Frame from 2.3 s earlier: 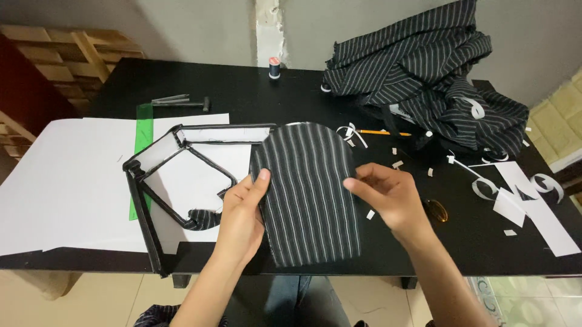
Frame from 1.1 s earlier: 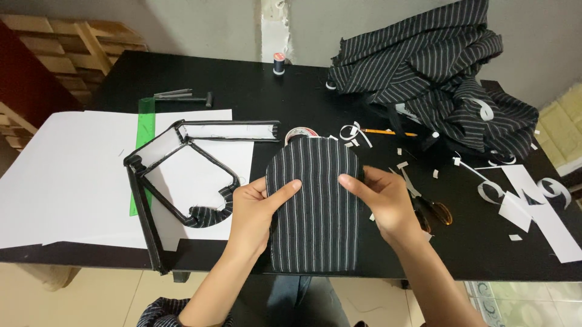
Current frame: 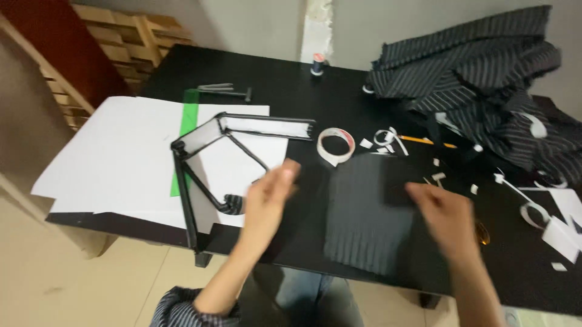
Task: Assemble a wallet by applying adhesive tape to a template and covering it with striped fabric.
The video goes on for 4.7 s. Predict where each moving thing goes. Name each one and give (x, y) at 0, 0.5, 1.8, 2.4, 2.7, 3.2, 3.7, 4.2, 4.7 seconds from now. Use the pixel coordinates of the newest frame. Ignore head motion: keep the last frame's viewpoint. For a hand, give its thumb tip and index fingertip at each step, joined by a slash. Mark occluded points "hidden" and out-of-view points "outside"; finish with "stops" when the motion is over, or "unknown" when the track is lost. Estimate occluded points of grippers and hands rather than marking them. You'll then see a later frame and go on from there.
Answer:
rounded striped fabric panel: (373, 213) (423, 170) (463, 180) (428, 229) stops
T-shaped fabric-covered wallet template: (214, 154) (216, 149) (251, 153) (309, 184) (319, 182) (336, 184) (339, 188) (325, 191) (338, 197)
left hand: (293, 169)/(295, 165) (213, 138)/(198, 112) (239, 123)/(248, 126) (318, 165)/(319, 164) (302, 151)/(319, 151) (310, 161)/(318, 145) (322, 159)/(331, 143) (317, 159)/(327, 146) (334, 177)/(352, 151)
right hand: (412, 186)/(409, 190) (479, 177)/(487, 198) (481, 218)/(492, 209) (353, 170)/(340, 154) (354, 171)/(345, 160) (377, 164)/(362, 149) (338, 149)/(330, 139) (329, 150)/(322, 148) (364, 153)/(361, 170)

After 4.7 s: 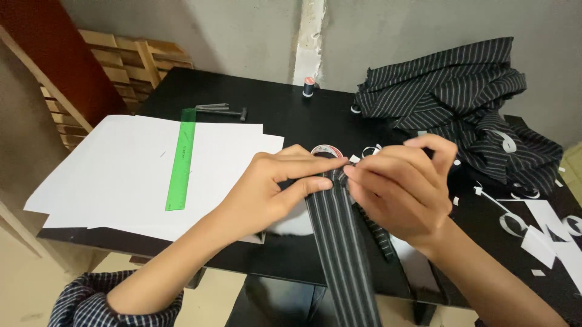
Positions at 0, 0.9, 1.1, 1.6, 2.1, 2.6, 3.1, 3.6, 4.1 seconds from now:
T-shaped fabric-covered wallet template: (332, 204) (339, 207) (311, 207) (299, 184) (297, 187) (295, 187) (303, 165) (286, 209) (286, 212)
left hand: (328, 184)/(343, 161) (319, 187)/(337, 159) (315, 181)/(333, 158) (298, 145)/(320, 136) (296, 153)/(309, 133) (291, 156)/(306, 136) (284, 122)/(286, 118) (272, 172)/(257, 174) (272, 182)/(264, 182)
right hand: (354, 162)/(352, 178) (358, 159)/(354, 163) (350, 161)/(347, 167) (335, 136)/(333, 127) (323, 133)/(329, 135) (322, 140)/(321, 138) (317, 132)/(311, 118) (289, 179)/(287, 175) (278, 179)/(280, 177)

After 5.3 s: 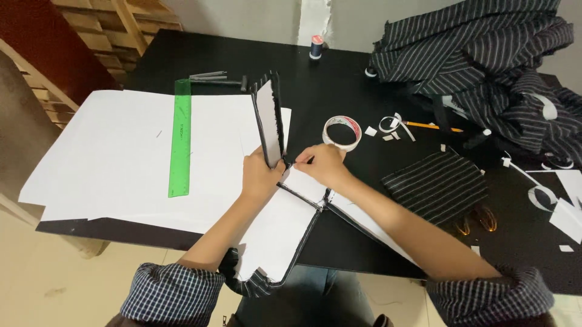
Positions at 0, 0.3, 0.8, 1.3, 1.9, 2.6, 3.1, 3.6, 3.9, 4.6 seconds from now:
T-shaped fabric-covered wallet template: (298, 195) (294, 198) (305, 194) (313, 192) (316, 190) (329, 189) (326, 187) (325, 190) (328, 189) (316, 189)
left hand: (281, 161)/(274, 161) (283, 159)/(277, 156) (283, 167)/(277, 165) (282, 161)/(284, 157) (296, 174)/(297, 167) (317, 194)/(319, 167) (321, 187)/(309, 169) (319, 191)/(314, 169) (318, 191)/(315, 170) (334, 184)/(337, 174)
right hand: (300, 165)/(297, 163) (296, 168)/(292, 166) (293, 166)/(292, 166) (296, 166)/(294, 167) (308, 167)/(311, 171) (319, 167)/(312, 170) (326, 166)/(330, 170) (335, 155)/(333, 158) (340, 160)/(342, 163) (348, 169)/(351, 171)

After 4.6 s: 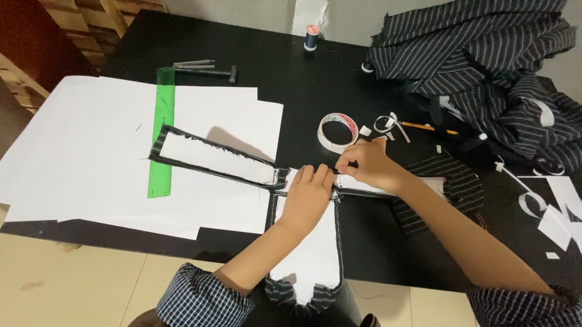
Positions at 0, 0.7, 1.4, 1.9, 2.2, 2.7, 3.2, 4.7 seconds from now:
T-shaped fabric-covered wallet template: (306, 191) (305, 189) (348, 171) (418, 151) (473, 149) (384, 163) (348, 189) (264, 191)
left hand: (325, 186)/(329, 175) (329, 182)/(329, 174) (334, 141)/(342, 131) (384, 176)/(395, 144) (423, 206)/(438, 183) (367, 201)/(376, 185) (366, 193)/(369, 187) (261, 197)/(279, 185)
right hand: (340, 170)/(343, 173) (348, 171)/(346, 171) (378, 141)/(377, 140) (422, 158)/(443, 163) (464, 200)/(451, 192) (385, 158)/(384, 172) (394, 187)/(369, 168) (307, 180)/(307, 179)

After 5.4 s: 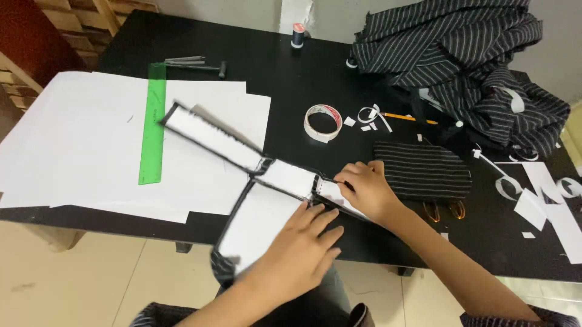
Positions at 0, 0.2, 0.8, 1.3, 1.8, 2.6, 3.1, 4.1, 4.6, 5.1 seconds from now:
T-shaped fabric-covered wallet template: (286, 189) (284, 193) (282, 196) (281, 196) (282, 195) (283, 194) (283, 197) (281, 203) stops
left hand: (333, 246)/(339, 227) (317, 196)/(321, 187) (321, 183)/(320, 182) (315, 186)/(316, 180) (316, 182)/(317, 181) (315, 182)/(315, 182) (312, 185)/(313, 185) (309, 193)/(310, 192) (309, 189)/(314, 186) (312, 190)/(309, 183)
right hand: (339, 185)/(339, 185) (337, 183)/(336, 185) (331, 182)/(334, 189) (331, 183)/(328, 186) (330, 181)/(326, 186) (325, 179)/(325, 184) (321, 180)/(322, 183) (321, 185)/(326, 192) (331, 189)/(327, 189) (330, 192)/(328, 190)

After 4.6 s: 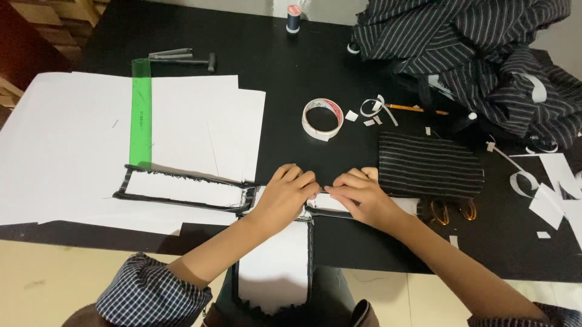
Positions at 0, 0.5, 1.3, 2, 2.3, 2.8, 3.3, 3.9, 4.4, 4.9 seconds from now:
T-shaped fabric-covered wallet template: (278, 211) (276, 209) (282, 200) (372, 124) (407, 142) (358, 112) (254, 107) (275, 162) (272, 169) (275, 170)
left hand: (309, 194)/(313, 191) (311, 196)/(309, 188) (310, 174)/(313, 167) (335, 131)/(373, 84) (373, 143)/(395, 79) unknown
right hand: (332, 195)/(327, 195) (331, 199)/(328, 195) (331, 171)/(331, 165) (444, 95)/(414, 87) (446, 90)/(411, 114) unknown

